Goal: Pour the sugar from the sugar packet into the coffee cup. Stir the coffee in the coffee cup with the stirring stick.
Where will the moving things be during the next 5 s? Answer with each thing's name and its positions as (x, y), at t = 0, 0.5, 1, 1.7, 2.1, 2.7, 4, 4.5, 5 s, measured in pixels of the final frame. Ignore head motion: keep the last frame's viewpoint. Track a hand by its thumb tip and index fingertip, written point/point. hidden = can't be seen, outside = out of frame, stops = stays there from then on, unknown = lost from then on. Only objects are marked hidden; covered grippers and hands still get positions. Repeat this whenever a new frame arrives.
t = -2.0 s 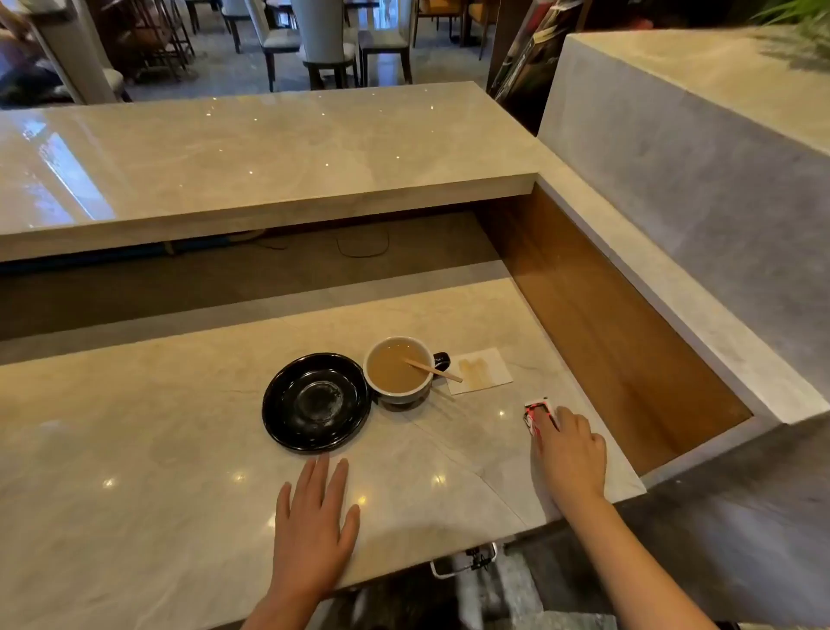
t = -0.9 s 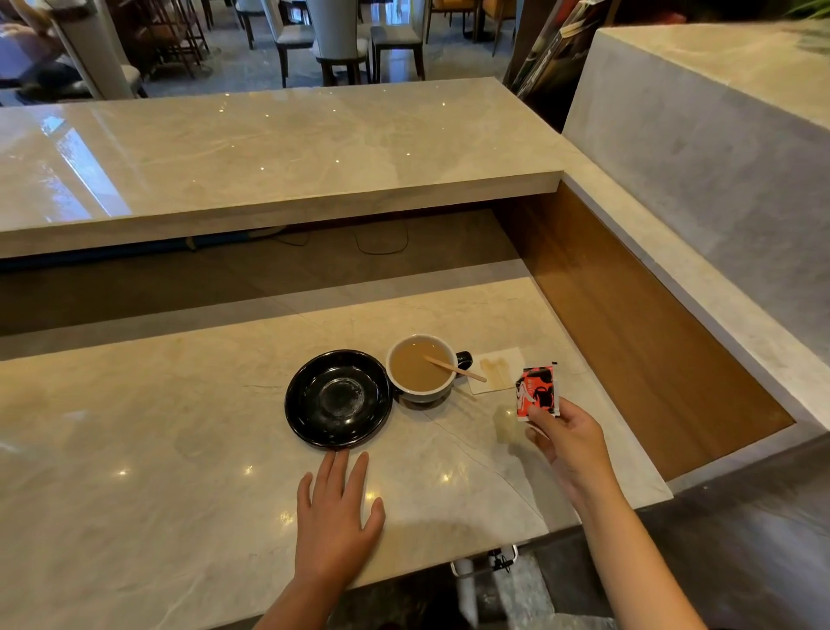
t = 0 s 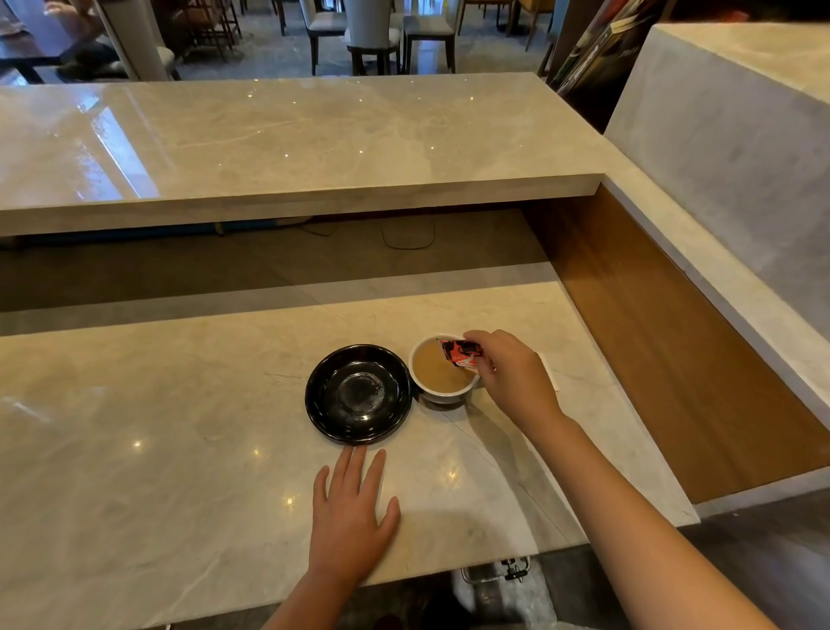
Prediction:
red and black sugar packet: (463, 353) (458, 353) (504, 357) (599, 428) stops
wooden stirring stick: (477, 371) (477, 371) (477, 371) (477, 371) (477, 371) (477, 371) (478, 375) (457, 350) (469, 373)
left hand: (393, 500)/(378, 458) (393, 500)/(378, 458) (392, 498)/(377, 457) (408, 499)/(381, 454) stops
right hand: (480, 354)/(468, 331) (476, 351)/(461, 326) (520, 370)/(517, 365) (625, 442)/(618, 441) (588, 451)/(589, 426) (544, 421)/(549, 392) (494, 359)/(484, 363) (474, 343)/(463, 342) (478, 351)/(471, 357)

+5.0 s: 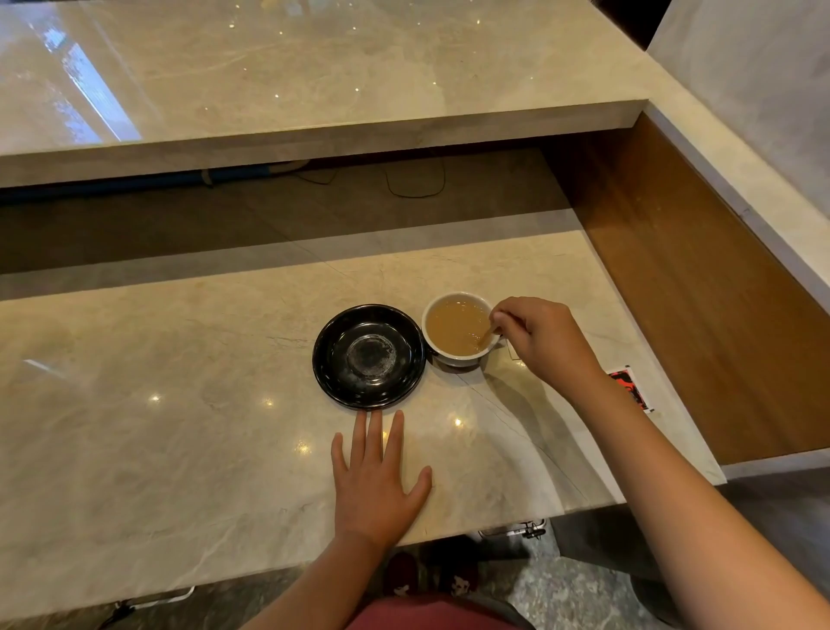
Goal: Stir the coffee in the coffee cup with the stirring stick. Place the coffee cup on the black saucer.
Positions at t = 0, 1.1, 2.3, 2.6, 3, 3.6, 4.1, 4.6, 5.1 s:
wooden stirring stick: (488, 334) (495, 331) (495, 320) (479, 331) (482, 308) (512, 331) (549, 324) (553, 343) (551, 356)
right hand: (500, 312)/(491, 318) (516, 311)/(504, 319) (517, 311)/(504, 316) (495, 317)/(482, 320) (502, 298)/(490, 302) (541, 316)/(523, 323) (617, 314)/(598, 311) (579, 384)/(570, 360) (577, 410)/(565, 396)

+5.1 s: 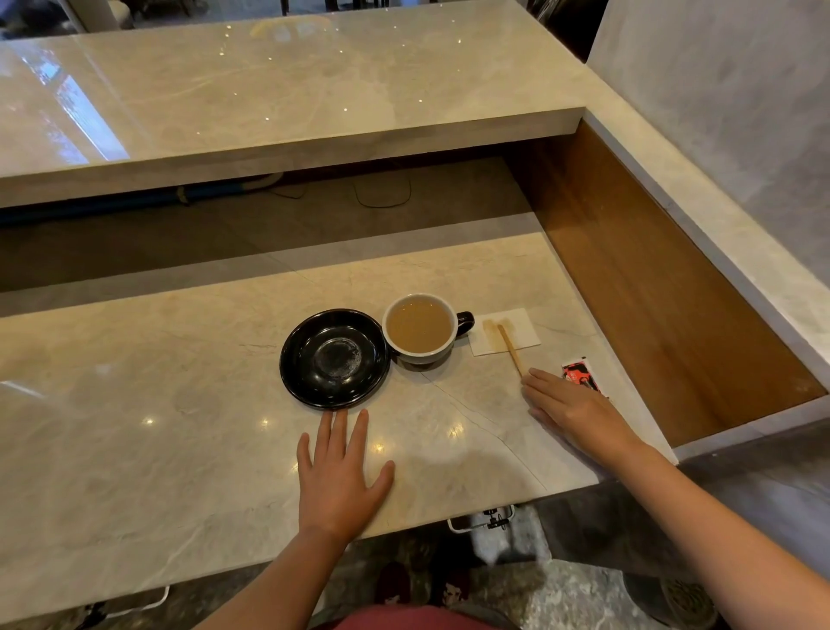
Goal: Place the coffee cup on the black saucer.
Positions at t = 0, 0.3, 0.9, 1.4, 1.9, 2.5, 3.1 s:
black coffee cup with white rim: (420, 329) (420, 329) (420, 329) (413, 329) (394, 318) (320, 331) (318, 338)
right hand: (531, 400)/(524, 389) (526, 401)/(521, 396) (404, 362)/(403, 283) (405, 365)/(393, 296) (381, 354)/(372, 284) (311, 370)/(298, 300) (308, 376)/(295, 308)

